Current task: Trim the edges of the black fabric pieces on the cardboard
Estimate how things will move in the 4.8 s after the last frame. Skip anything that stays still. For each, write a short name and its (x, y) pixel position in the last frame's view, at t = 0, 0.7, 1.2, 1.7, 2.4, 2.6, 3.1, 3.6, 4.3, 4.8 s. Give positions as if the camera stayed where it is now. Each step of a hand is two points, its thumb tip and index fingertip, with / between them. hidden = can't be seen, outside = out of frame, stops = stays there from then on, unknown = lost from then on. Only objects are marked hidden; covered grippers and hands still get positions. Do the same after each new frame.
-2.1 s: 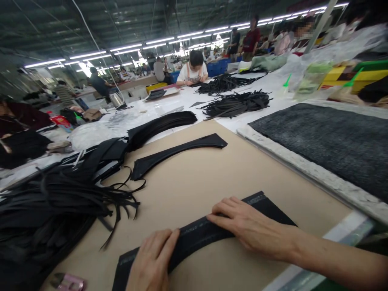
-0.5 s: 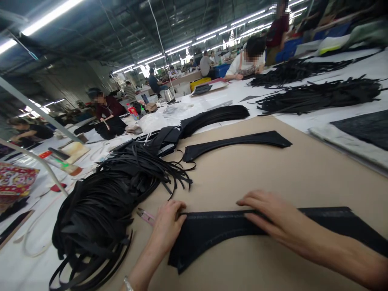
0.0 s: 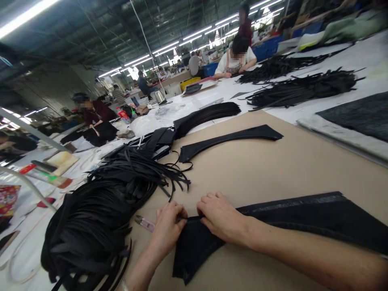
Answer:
black arched fabric piece: (258, 213) (260, 214) (259, 216) (250, 214) (246, 218) (247, 217) (244, 219) (250, 221) (260, 220) (265, 220)
left hand: (182, 220)/(186, 220) (181, 226)/(189, 224) (162, 233)/(175, 226) (187, 233)/(200, 221) (192, 234)/(213, 217) (179, 237)/(196, 222) (219, 234)/(226, 212) (219, 233)/(235, 214) (242, 230)/(256, 211) (251, 226)/(258, 209)
right hand: (204, 219)/(201, 217) (206, 223)/(207, 226) (206, 227)/(210, 229) (212, 224)/(214, 224) (234, 223)/(236, 223) (235, 222)/(236, 221) (236, 224)/(242, 226) (266, 213)/(274, 217) (269, 218)/(277, 219) (272, 221)/(282, 223)

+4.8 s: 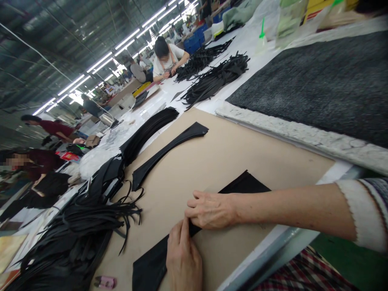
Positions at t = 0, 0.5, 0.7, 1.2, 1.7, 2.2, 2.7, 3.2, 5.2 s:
black arched fabric piece: (191, 227) (193, 223) (194, 222) (195, 222) (201, 218) (203, 218) (207, 214) (207, 213) (181, 177)
left hand: (180, 239)/(184, 219) (187, 234)/(195, 215) (187, 234)/(194, 216) (204, 221)/(208, 201) (206, 219)/(213, 198) (216, 209)/(223, 192) (221, 206)/(227, 187) (223, 203)/(233, 182) (116, 224)/(116, 222)
right hand: (198, 223)/(203, 222) (212, 205)/(217, 203) (216, 205)/(217, 203) (216, 206)/(218, 203) (233, 189)/(233, 188) (236, 190)/(231, 188) (246, 180)/(241, 180) (259, 171)/(248, 174) (223, 143)/(218, 143)

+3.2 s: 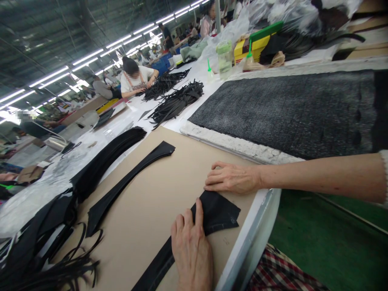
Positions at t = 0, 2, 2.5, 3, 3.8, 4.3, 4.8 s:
black arched fabric piece: (172, 245) (127, 214) (114, 180) (117, 179) (115, 177) (115, 182) (121, 178)
left hand: (190, 227)/(198, 201) outside (75, 211)/(75, 211) (102, 204)/(104, 196) (112, 183)/(113, 176) (135, 157)/(141, 152) (146, 158)/(151, 155)
right hand: (216, 187)/(208, 191) (185, 164)/(181, 163) (157, 142)/(152, 138) (159, 145)/(155, 137) (142, 140)/(139, 135) (165, 139)/(159, 137) (158, 151)/(152, 153)

